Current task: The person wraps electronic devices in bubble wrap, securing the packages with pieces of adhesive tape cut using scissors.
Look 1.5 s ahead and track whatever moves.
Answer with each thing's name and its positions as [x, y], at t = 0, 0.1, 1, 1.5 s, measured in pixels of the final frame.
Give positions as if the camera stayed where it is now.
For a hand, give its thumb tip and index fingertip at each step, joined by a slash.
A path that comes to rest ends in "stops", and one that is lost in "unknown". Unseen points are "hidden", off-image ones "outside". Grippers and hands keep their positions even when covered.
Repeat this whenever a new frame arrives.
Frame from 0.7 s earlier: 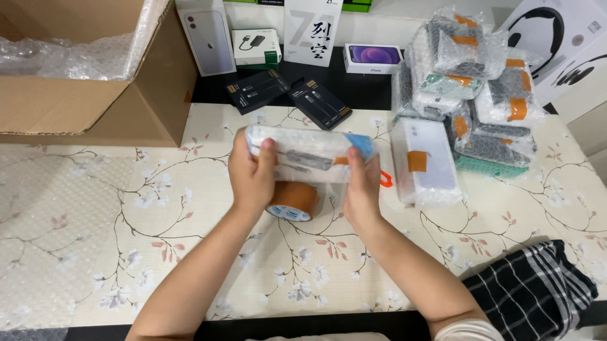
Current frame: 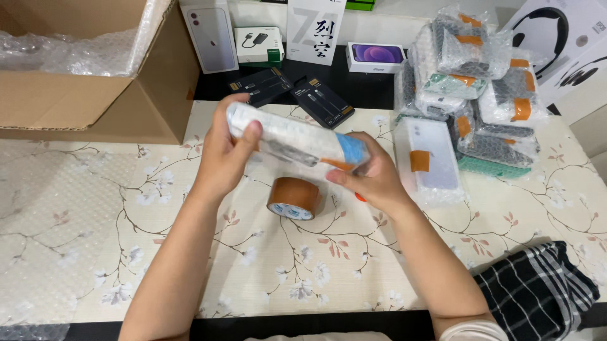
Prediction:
bubble-wrapped blue and white adapter box: [297, 144] [304, 143] [471, 146] [450, 163]
left hand: [256, 124]/[243, 99] [252, 138]/[253, 87] [259, 152]/[241, 131] [259, 153]/[242, 132]
right hand: [328, 181]/[341, 141] [344, 151]/[348, 144] [504, 145]/[533, 142] [467, 176]/[492, 206]

